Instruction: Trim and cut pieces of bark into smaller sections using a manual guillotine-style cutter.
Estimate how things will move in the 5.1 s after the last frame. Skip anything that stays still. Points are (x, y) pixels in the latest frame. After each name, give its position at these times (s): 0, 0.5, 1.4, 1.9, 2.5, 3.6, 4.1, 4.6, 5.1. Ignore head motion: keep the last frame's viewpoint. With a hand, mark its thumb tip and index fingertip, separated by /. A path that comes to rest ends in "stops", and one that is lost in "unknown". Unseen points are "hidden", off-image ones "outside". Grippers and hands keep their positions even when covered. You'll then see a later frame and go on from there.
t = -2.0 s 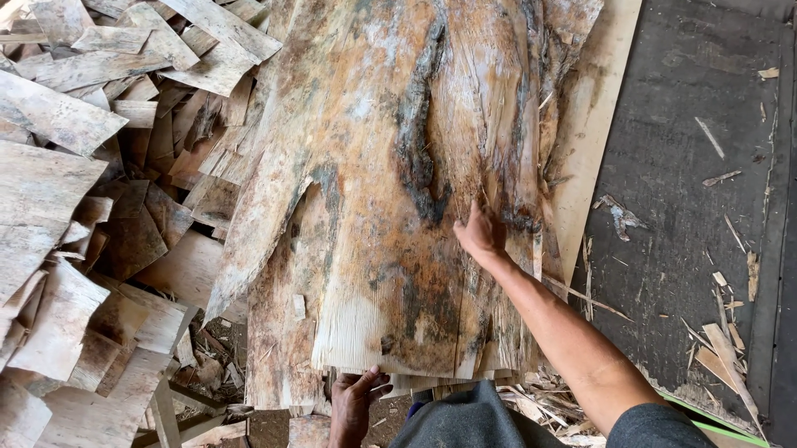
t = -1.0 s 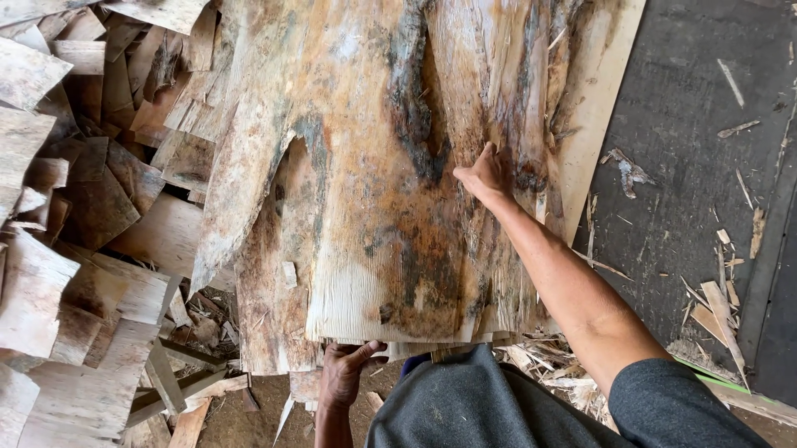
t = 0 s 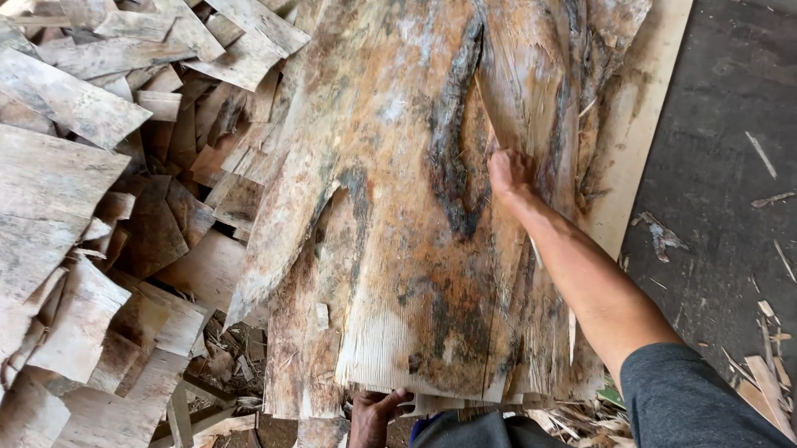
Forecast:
tan bark veneer piece: (521, 81) (587, 106) (690, 311) (734, 358) (756, 443) outside outside outside outside
left hand: (402, 389)/(404, 388) (387, 391)/(392, 397) (385, 417)/(371, 406) outside/(626, 402) (619, 367)/(594, 329) (644, 348)/(615, 295) (640, 352)/(613, 321) (665, 377)/(631, 354) (697, 371)/(688, 367)
right hand: (503, 163)/(518, 150) (621, 170)/(620, 160) (696, 412)/(700, 401) outside outside outside outside outside outside

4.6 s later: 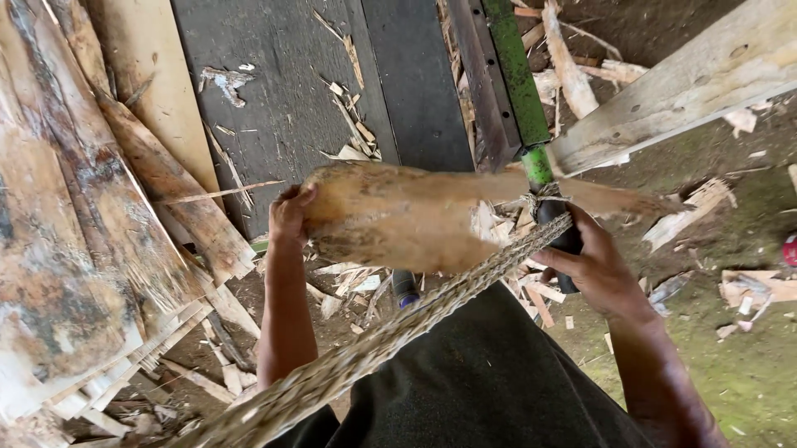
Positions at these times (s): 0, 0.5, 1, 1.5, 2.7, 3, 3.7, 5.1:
tan bark veneer piece: (417, 214) (396, 207) (358, 199) (335, 218) (406, 174) (404, 175) (400, 182) (404, 154)
green cutter blade lever: (511, 100) (503, 84) (504, 89) (507, 86) (490, 97) (508, 89) (507, 96) (499, 97)
left hand: (315, 186)/(305, 182) (314, 168)/(313, 168) (239, 155)/(226, 185) (206, 204)/(193, 233) (338, 140)/(330, 139) (333, 142)/(324, 140) (329, 156)/(320, 153) (327, 160)/(321, 158)
right hand: (535, 252)/(538, 209) (552, 239)/(544, 205) (534, 244)/(533, 216) (534, 246)/(545, 207) (525, 251)/(536, 221) (551, 247)/(555, 207) (534, 253)/(536, 228) (528, 249)/(540, 215)

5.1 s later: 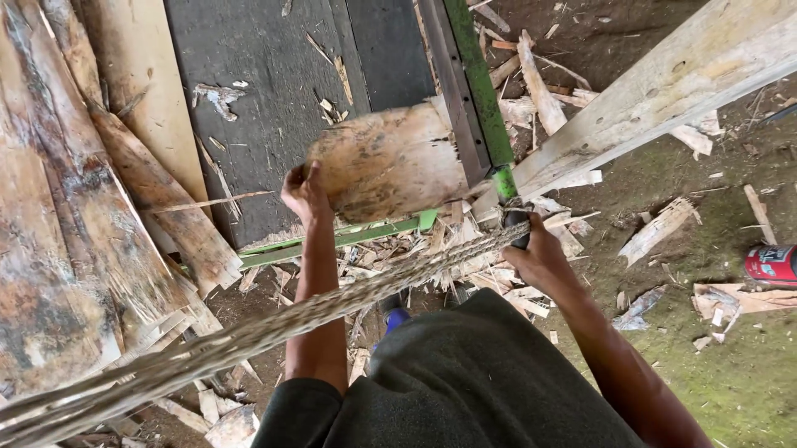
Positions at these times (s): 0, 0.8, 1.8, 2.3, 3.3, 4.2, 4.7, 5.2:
tan bark veneer piece: (389, 162) (396, 142) (382, 156) (349, 154) (368, 177) (394, 123) stops
green cutter blade lever: (473, 106) (474, 95) (485, 102) (482, 110) (475, 102) (477, 91) (478, 85) (515, 79)
left hand: (315, 167)/(308, 166) (333, 135)/(323, 135) (314, 166)/(306, 165) (293, 206)/(288, 205) (335, 232)/(315, 237) (357, 163)/(337, 153) (431, 213)/(435, 214) (629, 315)/(675, 241)
right hand: (506, 250)/(517, 218) (508, 250)/(531, 213) (511, 260)/(520, 230) (510, 256)/(524, 231) (518, 251)/(530, 223) (518, 246)/(531, 217) (516, 248)/(530, 217) (514, 279)/(530, 250)

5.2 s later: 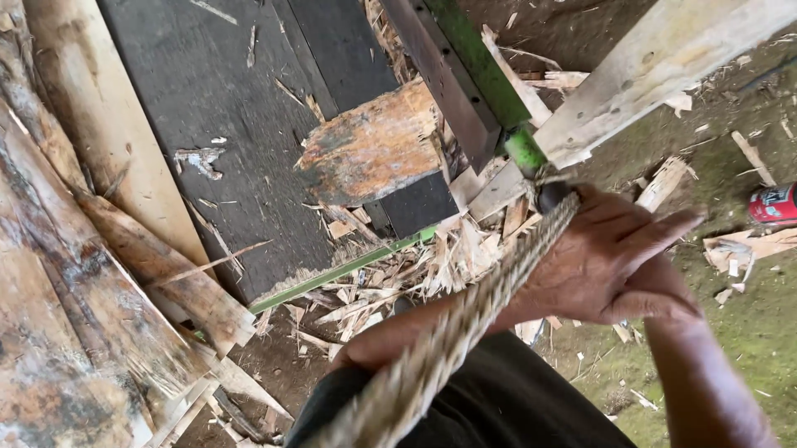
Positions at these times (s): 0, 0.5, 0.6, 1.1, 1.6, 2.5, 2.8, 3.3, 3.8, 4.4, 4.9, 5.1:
tan bark veneer piece: (371, 146) (371, 146) (371, 146) (371, 157) (386, 180) (387, 139) (376, 147) (340, 157) (349, 124) (381, 127) (374, 119) (372, 124)
green cutter blade lever: (473, 87) (449, 107) (450, 101) (463, 97) (463, 108) (446, 123) (440, 118) (442, 96) (446, 97) (445, 107) (435, 117) (438, 112)
left hand: (645, 318)/(671, 230) (549, 290)/(548, 252) (496, 262)/(491, 242) (404, 183)/(411, 191) (368, 215)/(354, 213) (352, 172)/(342, 157) (346, 181)/(330, 169) (419, 160)/(371, 142) (350, 168)/(333, 137) (362, 170)/(351, 151) (360, 165)/(349, 149) (354, 166)/(345, 151)
right hand: (517, 284)/(526, 251) (519, 264)/(519, 248) (532, 259)/(529, 233) (542, 262)/(541, 232) (539, 268)/(540, 226) (509, 260)/(509, 233) (513, 260)/(506, 234) (532, 259)/(526, 234) (534, 255)/(533, 232) (529, 260)/(534, 233) (501, 260)/(502, 240) (504, 259)/(506, 242)

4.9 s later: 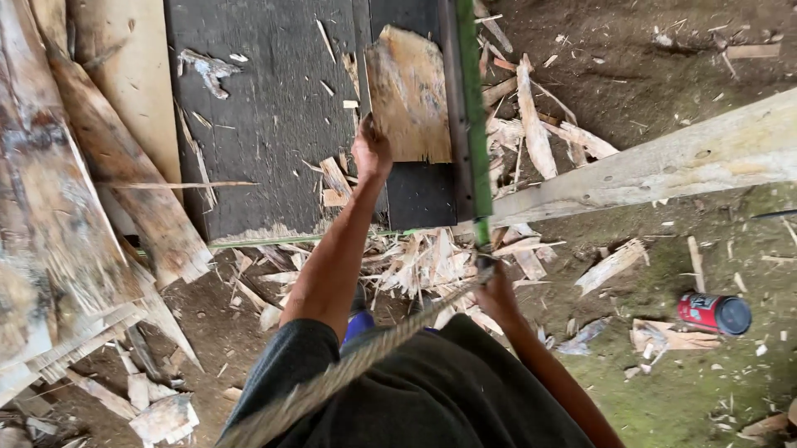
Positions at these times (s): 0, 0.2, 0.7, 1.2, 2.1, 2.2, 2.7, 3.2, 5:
tan bark veneer piece: (408, 97) (405, 101) (390, 132) (397, 108) (395, 115) (394, 113) (393, 106) (389, 112) (387, 234)
green cutter blade lever: (468, 118) (473, 115) (492, 115) (492, 110) (488, 114) (489, 115) (491, 116) (523, 110) (500, 54)
left hand: (375, 137)/(370, 116) (369, 136)/(365, 117) (333, 125)/(313, 108) (333, 85)/(316, 40) (378, 172)/(369, 118) (372, 168)/(360, 118) (375, 157)/(356, 108) (541, 366)/(566, 340) (349, 271)/(351, 270)
right hand: (478, 280)/(486, 261) (481, 280)/(489, 264) (502, 282)/(520, 260) (509, 282)/(530, 254) (505, 288)/(523, 258) (507, 288)/(526, 260) (508, 285)/(524, 259) (549, 271)/(553, 254) (438, 267)/(434, 261)

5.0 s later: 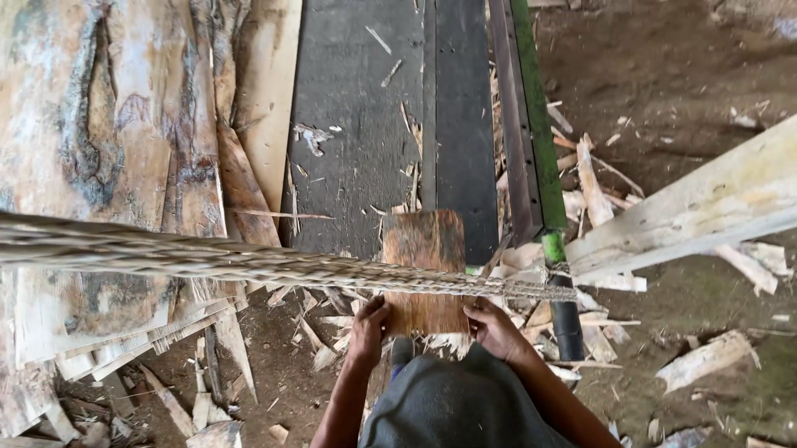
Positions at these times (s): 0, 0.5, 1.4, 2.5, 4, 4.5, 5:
tan bark veneer piece: (423, 271) (426, 290) (145, 203) hidden hidden hidden hidden
left hand: (386, 302)/(389, 304) (399, 318)/(396, 303) (124, 267)/(134, 262) (512, 343)/(514, 328) unknown
right hand: (467, 305)/(464, 301) (475, 312)/(472, 315) (475, 319)/(476, 313) (506, 397)/(513, 396) unknown

